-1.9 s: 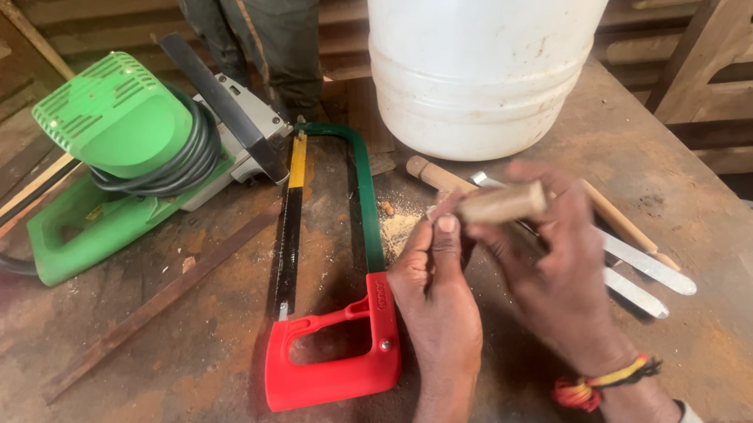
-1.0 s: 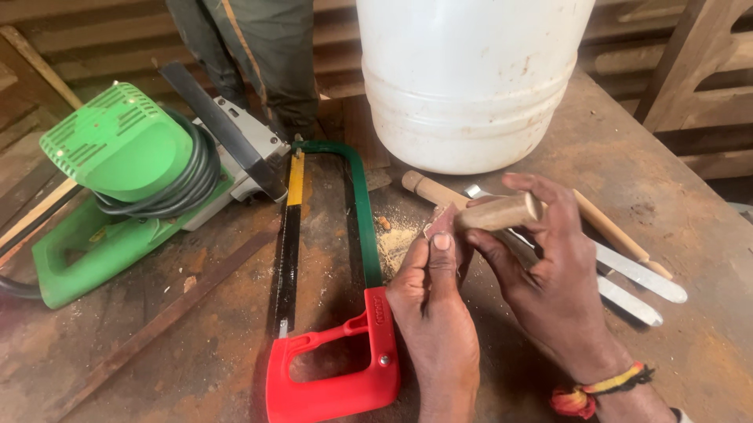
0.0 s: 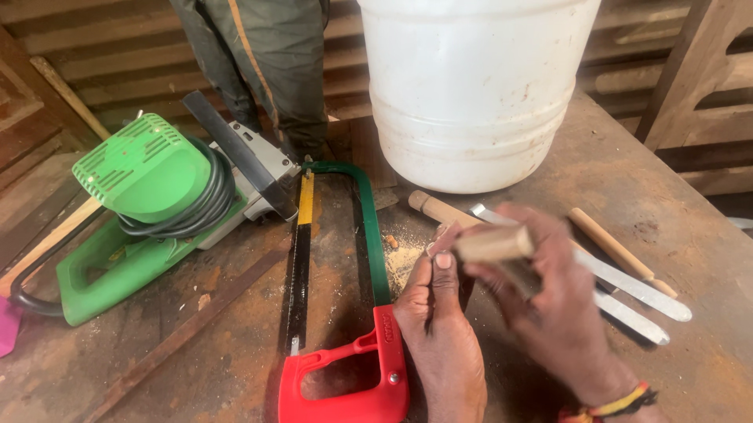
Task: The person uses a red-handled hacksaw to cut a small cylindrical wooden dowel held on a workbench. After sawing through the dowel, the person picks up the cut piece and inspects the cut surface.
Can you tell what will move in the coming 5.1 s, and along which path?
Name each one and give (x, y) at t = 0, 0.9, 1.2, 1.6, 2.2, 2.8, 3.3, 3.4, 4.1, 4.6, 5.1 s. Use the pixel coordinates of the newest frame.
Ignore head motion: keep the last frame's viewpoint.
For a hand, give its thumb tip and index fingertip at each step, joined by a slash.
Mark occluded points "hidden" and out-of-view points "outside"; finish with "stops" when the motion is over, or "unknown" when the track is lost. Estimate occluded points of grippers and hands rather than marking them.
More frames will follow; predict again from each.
short wooden dowel piece: (493, 244) (501, 235) (495, 244) (496, 235) (488, 252) (526, 227) (510, 241) (505, 239) (469, 248) (450, 272) (462, 257)
small reddish sandpaper square: (445, 240) (448, 243) (447, 241) (445, 243) (443, 243) (451, 256) (465, 269) (470, 272) (498, 255) (513, 245) (511, 264)
left hand: (439, 254)/(450, 228) (440, 256)/(454, 227) (441, 256)/(454, 227) (438, 254)/(454, 228) (437, 255)/(453, 229) (439, 261)/(445, 235) (454, 263)/(442, 228) (469, 260)/(465, 227) (439, 252)/(456, 224) (451, 257)/(448, 235) (466, 259)/(462, 234)
right hand: (475, 263)/(504, 203) (475, 260)/(504, 204) (477, 267)/(504, 204) (473, 263)/(503, 202) (469, 268)/(495, 208) (553, 215)/(532, 197) (543, 218)/(506, 221) (537, 221)/(513, 223) (518, 235)/(493, 239) (536, 232)/(516, 233) (518, 245)/(501, 213)

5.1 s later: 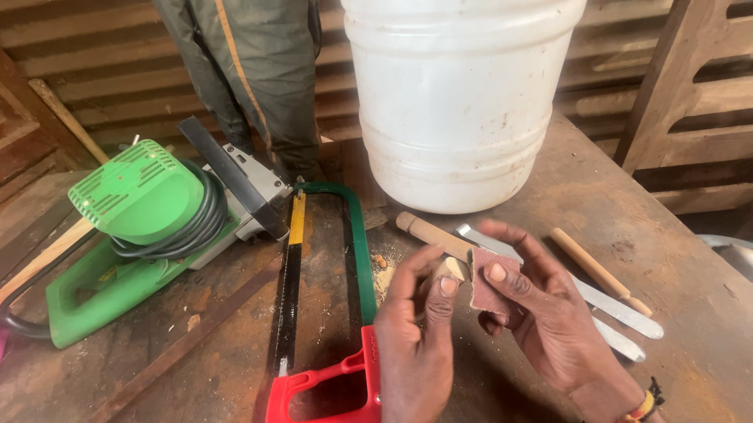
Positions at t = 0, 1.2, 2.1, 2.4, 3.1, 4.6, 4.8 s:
short wooden dowel piece: (446, 276) (414, 286) (415, 291) (419, 293) (408, 289) stops
small reddish sandpaper square: (494, 282) (447, 266) (446, 266) (451, 268) (445, 268) (451, 268) (451, 268)
left hand: (449, 278)/(446, 254) (433, 278)/(428, 267) (441, 284)/(438, 268) (440, 291)/(438, 275) (441, 285)/(429, 263) (441, 284)/(433, 260) (438, 283)/(426, 259)
right hand: (500, 264)/(484, 233) (463, 301)/(444, 259) (462, 304)/(445, 264) (461, 304)/(443, 265) (462, 301)/(445, 259) (468, 298)/(450, 265) (468, 298)/(450, 262)

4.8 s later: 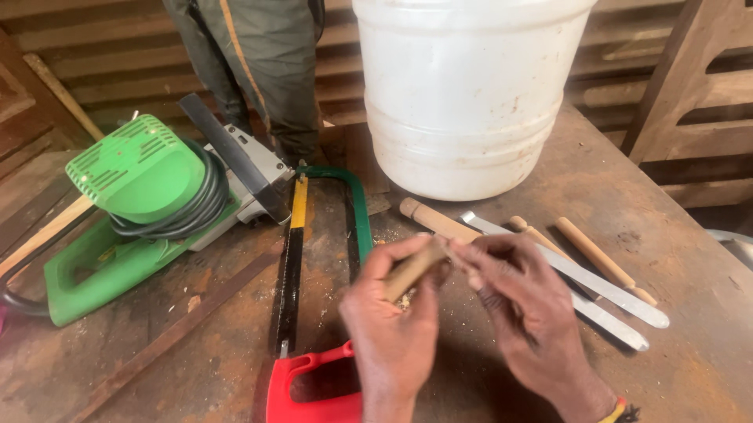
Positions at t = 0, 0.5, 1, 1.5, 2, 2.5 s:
small reddish sandpaper square: (454, 254) (456, 255) (460, 255) (461, 253) (456, 255) (481, 248)
left hand: (441, 268)/(429, 244) (440, 267)/(430, 244) (445, 268)/(434, 247) (448, 267)/(434, 246) (440, 267)/(429, 244) (424, 265)/(427, 241)
right hand: (471, 284)/(454, 248) (469, 281)/(454, 242) (475, 286)/(457, 242) (475, 289)/(458, 246) (472, 288)/(454, 247) (502, 253)/(503, 230)

